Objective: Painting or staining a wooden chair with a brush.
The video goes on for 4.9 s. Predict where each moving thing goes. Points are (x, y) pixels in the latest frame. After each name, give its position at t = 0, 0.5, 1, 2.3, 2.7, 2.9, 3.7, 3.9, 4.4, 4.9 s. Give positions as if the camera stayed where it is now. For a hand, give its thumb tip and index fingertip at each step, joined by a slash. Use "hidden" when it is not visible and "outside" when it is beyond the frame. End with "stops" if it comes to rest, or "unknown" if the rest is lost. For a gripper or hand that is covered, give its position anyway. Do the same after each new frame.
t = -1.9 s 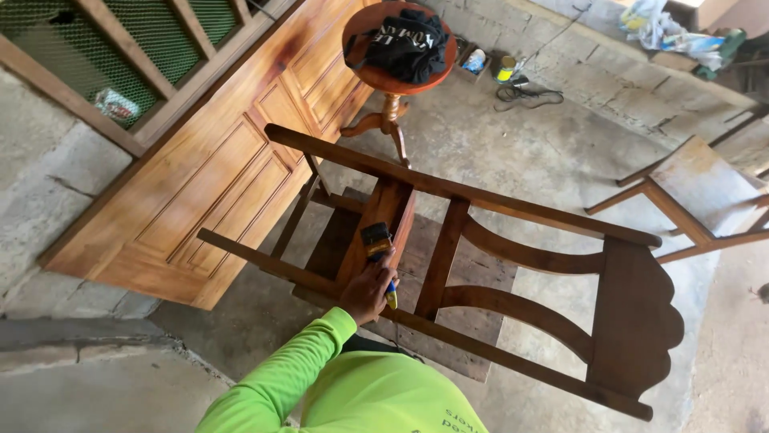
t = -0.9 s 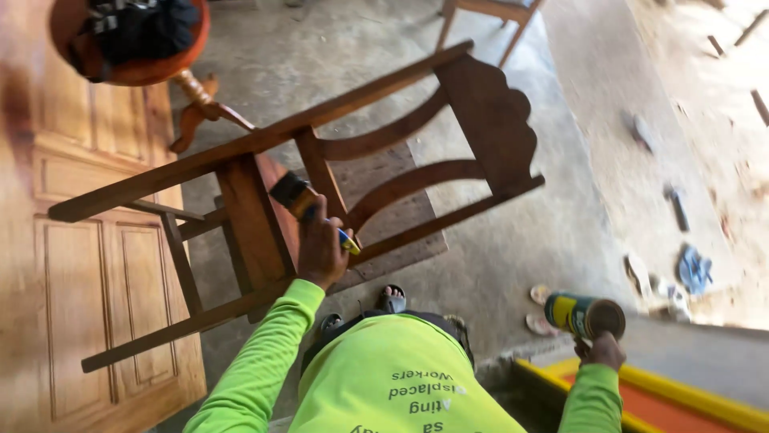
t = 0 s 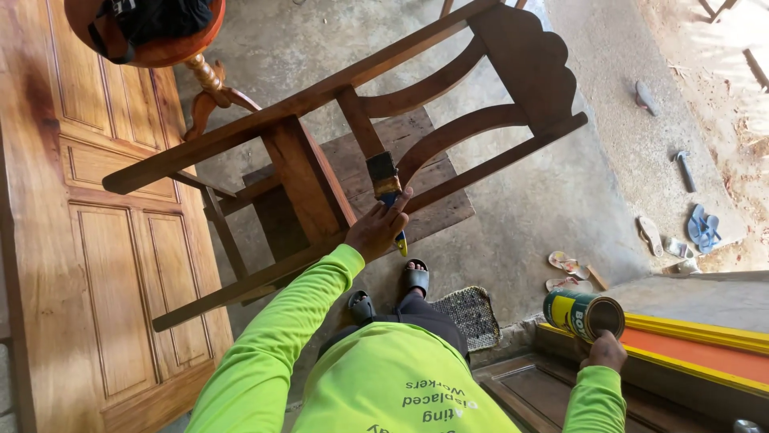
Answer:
paintbrush with blue and yellow handle: (388, 195) (377, 206) (327, 223) (263, 244) (345, 201) (373, 199) (440, 155) (445, 156) (450, 159) (438, 177)
green and yellow can of wood stain: (584, 315) (586, 321) (575, 312) (567, 299) (565, 297) (571, 293) (585, 276) (586, 273) (582, 268) (569, 253)
left hand: (393, 226)/(398, 221) (380, 238)/(384, 231) (336, 252)/(337, 247) (290, 271)/(278, 266) (380, 230)/(363, 224) (384, 225)/(384, 222) (453, 183)/(454, 175) (456, 182)/(456, 175) (453, 188)/(456, 181) (438, 206)/(444, 198)
right hand: (601, 327)/(594, 322) (599, 334)/(594, 327) (592, 324)/(587, 317) (584, 310)/(579, 305) (583, 307)/(577, 302) (589, 303)/(582, 298) (607, 282)/(601, 280) (607, 280)/(601, 280) (603, 274)/(596, 272) (591, 258)/(582, 259)

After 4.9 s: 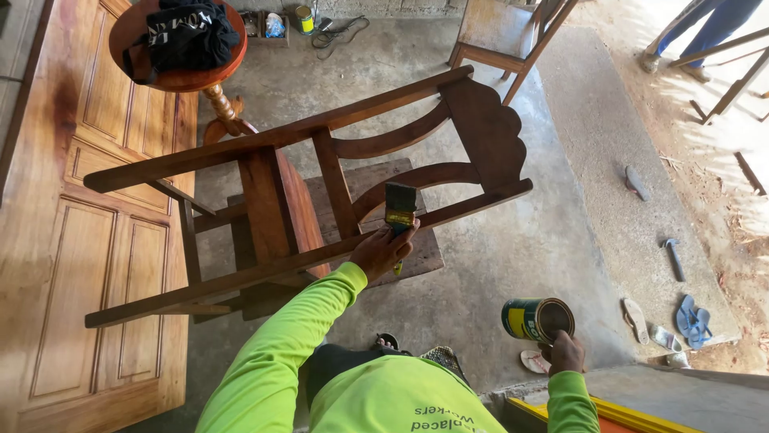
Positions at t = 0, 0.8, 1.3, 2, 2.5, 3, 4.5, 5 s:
paintbrush with blue and yellow handle: (399, 223) (310, 267) (228, 260) (168, 239) (115, 224) (144, 209) (100, 251) (170, 275)
green and yellow can of wood stain: (537, 320) (493, 327) (439, 320) (326, 265) (274, 248) (253, 251) (281, 285) (273, 286)
left hand: (396, 251)/(402, 243) (307, 302)/(308, 296) (246, 292)/(235, 286) (180, 249)/(178, 236) (96, 229)/(115, 230) (155, 236)/(156, 233) (51, 297)/(78, 286) (174, 299)/(164, 288)
right hand: (557, 328)/(550, 328) (502, 346)/(501, 341) (454, 340)/(449, 331) (350, 276)/(351, 251) (293, 252)/(301, 225) (272, 252)/(277, 223) (314, 251)/(270, 244) (301, 252)/(258, 247)

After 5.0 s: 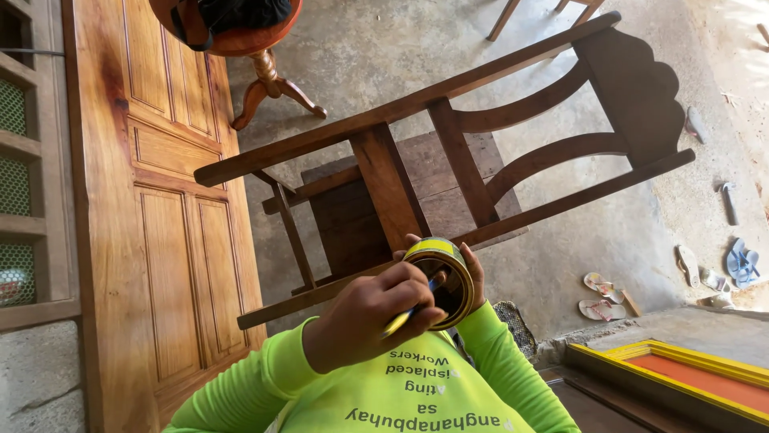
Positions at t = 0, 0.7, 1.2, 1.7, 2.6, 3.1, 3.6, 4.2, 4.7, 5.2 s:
paintbrush with blue and yellow handle: (423, 295) (426, 297) (429, 300) (444, 305) (349, 325) (262, 355) (208, 333) (149, 352) (181, 326) (166, 339)
green and yellow can of wood stain: (439, 279) (435, 285) (433, 285) (444, 285) (436, 289) (392, 310) (418, 304) (423, 295) (422, 300) (421, 303)
left hand: (440, 322)/(422, 310) (438, 313)/(430, 296) (438, 318)/(433, 302) (454, 319)/(449, 305) (306, 324)/(305, 318) (219, 351)/(220, 346) (186, 327)/(189, 327) (132, 343)/(135, 343) (163, 316)/(166, 316) (152, 326)/(153, 327)
right hand: (468, 242)/(409, 238) (457, 243)/(403, 245) (455, 245)/(402, 244) (459, 244)/(407, 248) (438, 269)/(395, 271) (388, 310)/(362, 292) (422, 290)/(378, 282) (422, 280)/(383, 274) (421, 287)/(378, 277) (420, 290)/(379, 280)

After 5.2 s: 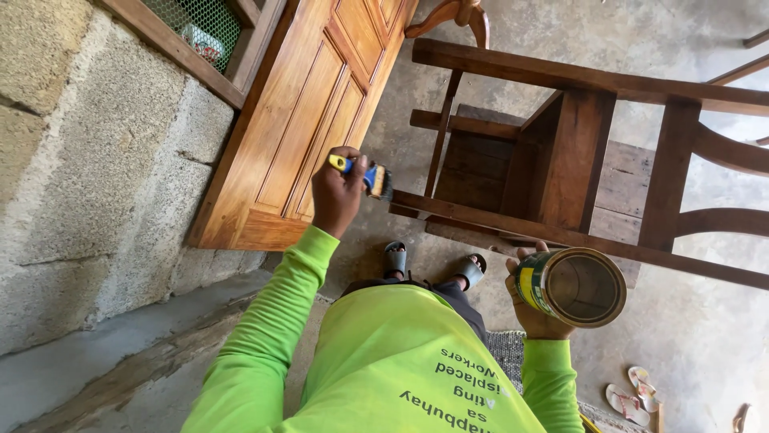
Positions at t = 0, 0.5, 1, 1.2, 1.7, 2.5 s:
paintbrush with blue and yellow handle: (365, 174) (412, 182) (362, 170) (410, 184) (387, 176) (433, 190)
green and yellow can of wood stain: (573, 286) (573, 286) (569, 285) (567, 288) (576, 298) (590, 309)
left hand: (366, 157)/(360, 158) (413, 162)/(408, 161) (368, 154)/(363, 152) (410, 164)/(406, 162) (393, 160)/(388, 153) (435, 172)/(430, 164)
right hand: (583, 274)/(539, 244) (586, 275)/(538, 243) (588, 276)/(536, 245) (585, 278)/(536, 246) (592, 291)/(543, 256) (604, 297)/(554, 265)

